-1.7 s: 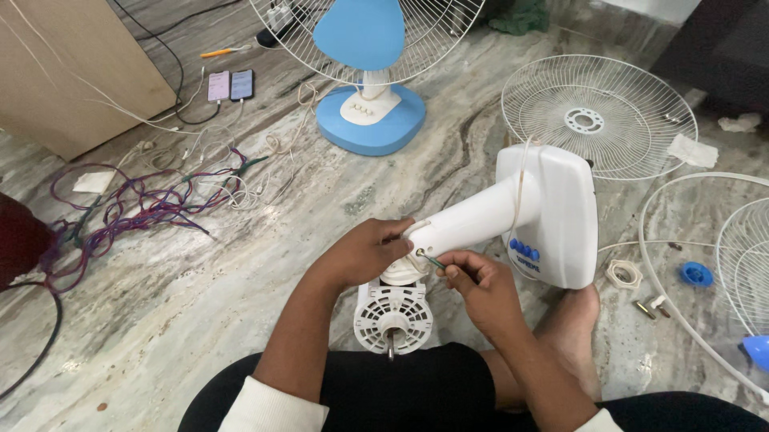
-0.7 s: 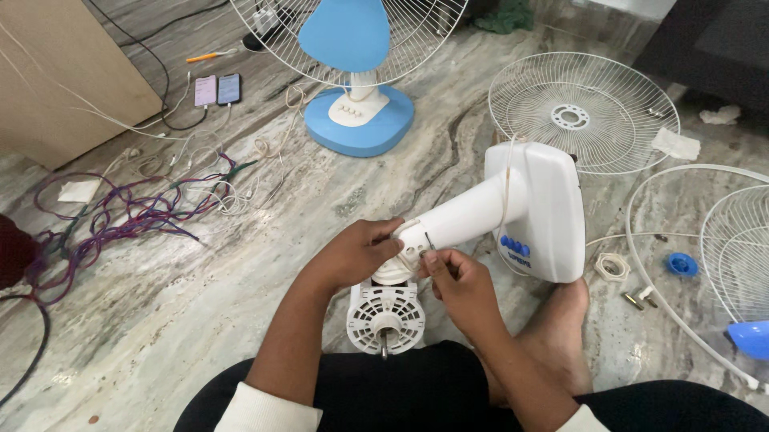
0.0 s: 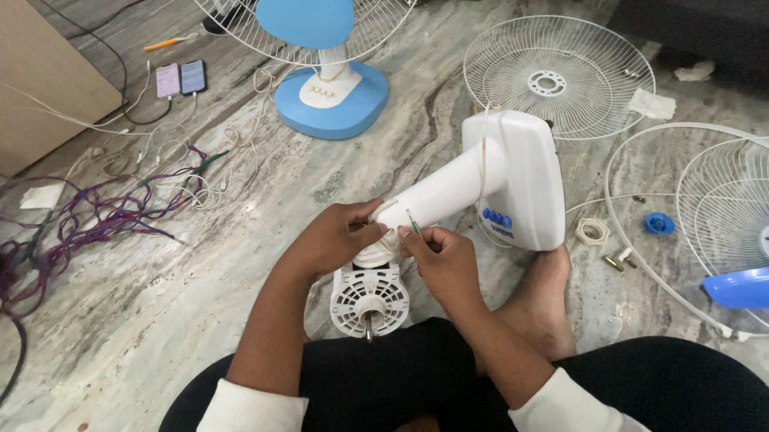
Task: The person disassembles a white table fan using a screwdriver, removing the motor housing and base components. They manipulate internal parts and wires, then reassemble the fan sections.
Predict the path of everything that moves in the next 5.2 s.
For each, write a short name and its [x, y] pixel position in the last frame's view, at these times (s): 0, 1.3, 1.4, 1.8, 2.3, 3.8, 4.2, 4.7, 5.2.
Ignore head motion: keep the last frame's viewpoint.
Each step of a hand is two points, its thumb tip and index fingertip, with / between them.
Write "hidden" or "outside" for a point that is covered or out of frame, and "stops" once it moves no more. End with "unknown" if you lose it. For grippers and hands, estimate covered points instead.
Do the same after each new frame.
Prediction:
white fan base with neck: [493, 178] [481, 172] [485, 174] [483, 176] [489, 154] [521, 151] [518, 153] [527, 159] [560, 155]
white fan motor housing: [370, 298] [369, 292] [372, 293] [366, 293] [363, 234] [388, 232] [387, 229] [390, 228] [403, 231]
green screwdriver: [417, 229] hidden hidden [559, 180] [563, 188] [601, 180] [622, 190] [516, 194] [539, 193]
left hand: [382, 231]/[385, 206] [391, 236]/[384, 204] [394, 238]/[383, 206] [399, 242]/[371, 227] [389, 242]/[368, 221] [409, 280]/[385, 200] [423, 282]/[413, 219] [432, 262]/[426, 229] [441, 259]/[438, 223]
right hand: [404, 234]/[406, 252] [576, 249]/[608, 249] [589, 239]/[615, 244] [520, 178]/[554, 175] [515, 188]/[562, 184] [556, 181]/[581, 175] [571, 179]/[601, 171] [477, 180]/[479, 196] [502, 175]/[506, 192]

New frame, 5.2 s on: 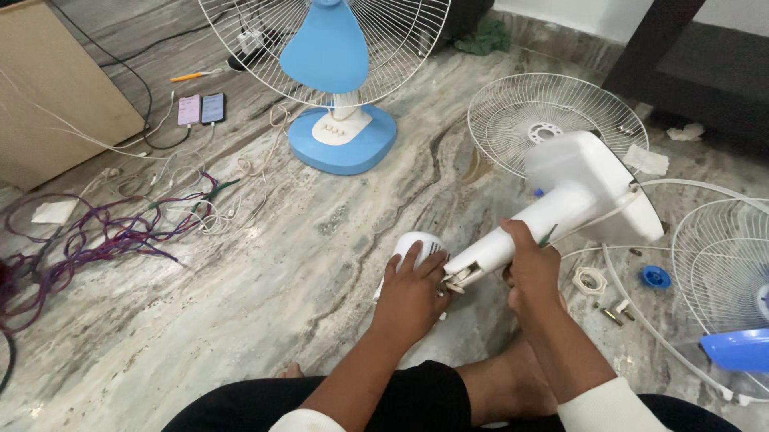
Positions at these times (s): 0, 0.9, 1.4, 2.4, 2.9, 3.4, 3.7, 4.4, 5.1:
white fan base with neck: [565, 204] [637, 180] [563, 199] [555, 217] [541, 220] [546, 220] [538, 212] [516, 234] [432, 286]
white fan motor housing: [411, 271] [399, 259] [343, 247] [351, 251] stops
green screwdriver: [544, 240] [608, 231] [538, 246] [532, 242] [525, 244] [524, 246] [524, 241] [497, 279] [462, 299]
left hand: [447, 300]/[445, 264] [420, 276]/[416, 253] [358, 253]/[352, 235] [424, 296]/[427, 266] [435, 281]/[441, 268] [437, 286]/[435, 277] [442, 287]/[435, 283] [431, 245]/[434, 225] [444, 270]/[411, 232]
right hand: [509, 221]/[512, 236] [569, 208]/[543, 211] [504, 224]/[503, 242] [510, 216]/[501, 251] [508, 219]/[495, 256] [496, 224]/[494, 249] [500, 225]/[495, 248] [493, 220]/[467, 249] [453, 243]/[417, 309]

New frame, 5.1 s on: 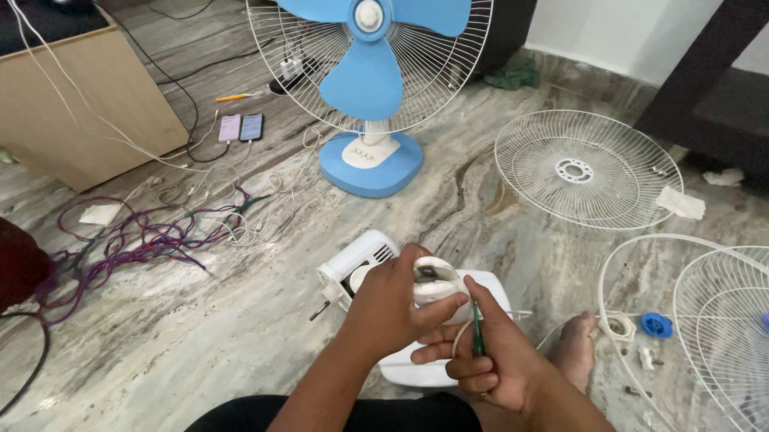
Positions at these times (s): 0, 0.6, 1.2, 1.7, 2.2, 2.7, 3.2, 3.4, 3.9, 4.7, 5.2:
white fan base with neck: [447, 318] [448, 341] [446, 328] [450, 312] [450, 313] [452, 308] [447, 307] [446, 307] [449, 309] stops
green screwdriver: [477, 334] [523, 289] [588, 317] [599, 339] [577, 400] [555, 427] outside outside [575, 425] [594, 408] [584, 343]
left hand: [460, 302]/[429, 262] [492, 327]/[461, 283] [515, 346]/[488, 299] [511, 371]/[495, 310] [511, 377]/[494, 330] [507, 361]/[496, 340] [504, 351]/[493, 336] [501, 351]/[493, 335] [509, 378]/[488, 335] [502, 384]/[489, 333] [505, 351]/[487, 291]
right hand: [470, 276]/[431, 340] [525, 305]/[508, 287] [559, 326]/[566, 310] [575, 345]/[567, 332] [579, 405]/[562, 388] outside/[574, 420] [599, 430]/[573, 419] [599, 427]/[570, 416] [603, 427]/[574, 416] [599, 413]/[571, 385] [583, 349]/[569, 332]

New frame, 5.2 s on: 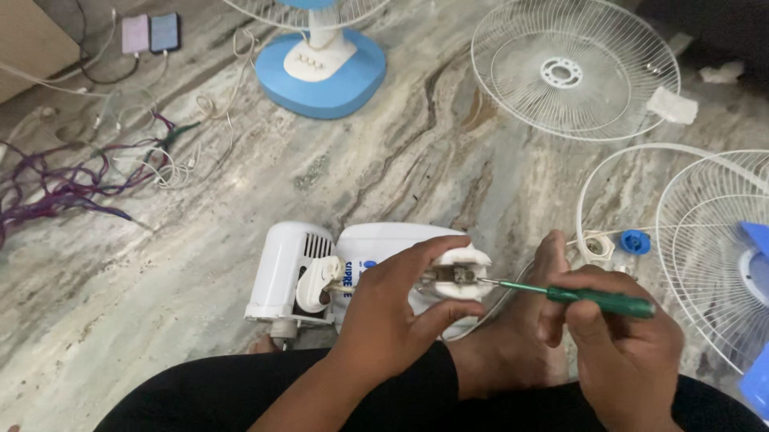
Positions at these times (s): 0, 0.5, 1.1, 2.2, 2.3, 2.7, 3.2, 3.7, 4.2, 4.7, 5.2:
white fan base with neck: [408, 270] [418, 305] [410, 293] [403, 286] [403, 287] [401, 287] [397, 289] [382, 297] [380, 298] [374, 297] [368, 301]
green screwdriver: [577, 296] [531, 310] [532, 315] [543, 300] [543, 302] [537, 296] [515, 270] [511, 275] [502, 274] [479, 271] [458, 268]
left hand: [482, 315]/[462, 240] [475, 297]/[451, 236] [475, 313]/[455, 244] [478, 315]/[458, 243] [480, 316]/[458, 243] [477, 313]/[459, 242] [473, 310]/[456, 238] [473, 313]/[450, 240] [473, 315]/[449, 242] [467, 311]/[446, 238] [465, 306]/[442, 238]
right hand: [577, 305]/[559, 281] [522, 322]/[525, 292] [521, 325]/[523, 289] [524, 319]/[522, 282] [524, 319]/[522, 283] [521, 319]/[511, 277] [498, 293]/[503, 273] [483, 301]/[498, 275] [476, 299]/[494, 281] [471, 312]/[483, 286] [472, 299]/[488, 290]

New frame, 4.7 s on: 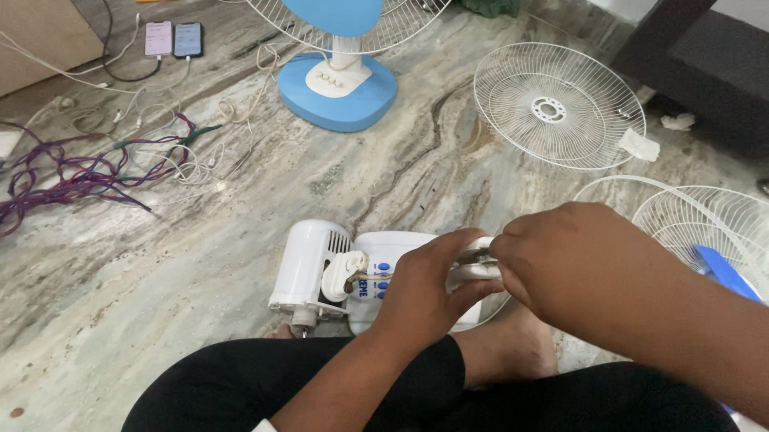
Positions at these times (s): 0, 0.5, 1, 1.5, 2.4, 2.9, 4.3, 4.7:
white fan base with neck: [418, 278] [411, 283] [414, 277] [416, 275] [429, 282] [450, 258] [455, 248] [456, 236]
green screwdriver: [509, 256] [491, 255] [498, 259] [500, 256] [658, 246] [578, 243] [554, 355] [586, 300]
left hand: [500, 288]/[480, 231] [496, 285]/[476, 231] [499, 286]/[480, 231] [499, 283]/[481, 230] [501, 269]/[475, 220] [502, 278]/[481, 226] [486, 325]/[504, 284] [486, 280]/[493, 231]
right hand: [506, 287]/[513, 269] [504, 279]/[514, 273] [504, 283]/[519, 271] [504, 283]/[515, 268] [594, 240]/[608, 227] [566, 247]/[577, 236] [595, 317]/[576, 302] [576, 298]/[562, 281]

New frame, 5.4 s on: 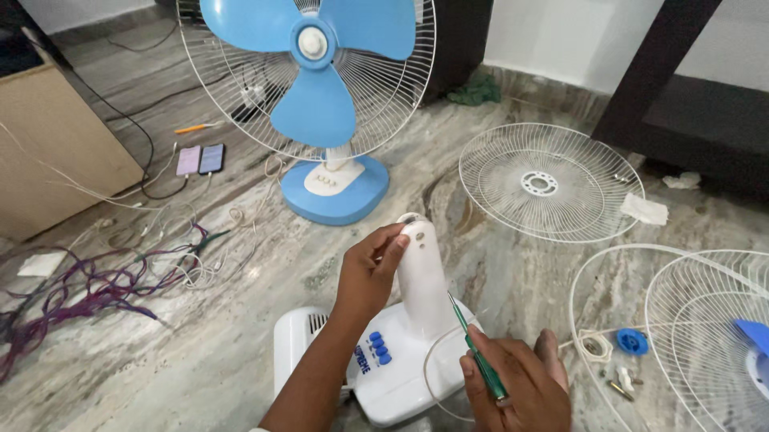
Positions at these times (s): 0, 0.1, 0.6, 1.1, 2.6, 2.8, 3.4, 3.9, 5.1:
white fan base with neck: [421, 336] [419, 327] [432, 322] [454, 323] [469, 368] [468, 369] [456, 358] [439, 329] [436, 343]
green screwdriver: [478, 354] [477, 334] [458, 297] [442, 326] [495, 295] [497, 298] [496, 299] [505, 300] [521, 310]
left hand: [405, 240]/[407, 228] [400, 231]/[403, 225] [366, 217]/[377, 220] [393, 228]/[403, 229] [449, 262]/[440, 264] [452, 268]/[439, 259] [447, 273]/[429, 246] [450, 276]/[439, 245] [441, 267]/[452, 251]
right hand: [465, 357]/[475, 331] [466, 341]/[475, 314] [447, 303]/[454, 281] [432, 333]/[435, 308] [478, 289]/[485, 275] [483, 300]/[485, 281] [491, 303]/[492, 286] [498, 301]/[499, 291] [515, 309]/[512, 309]

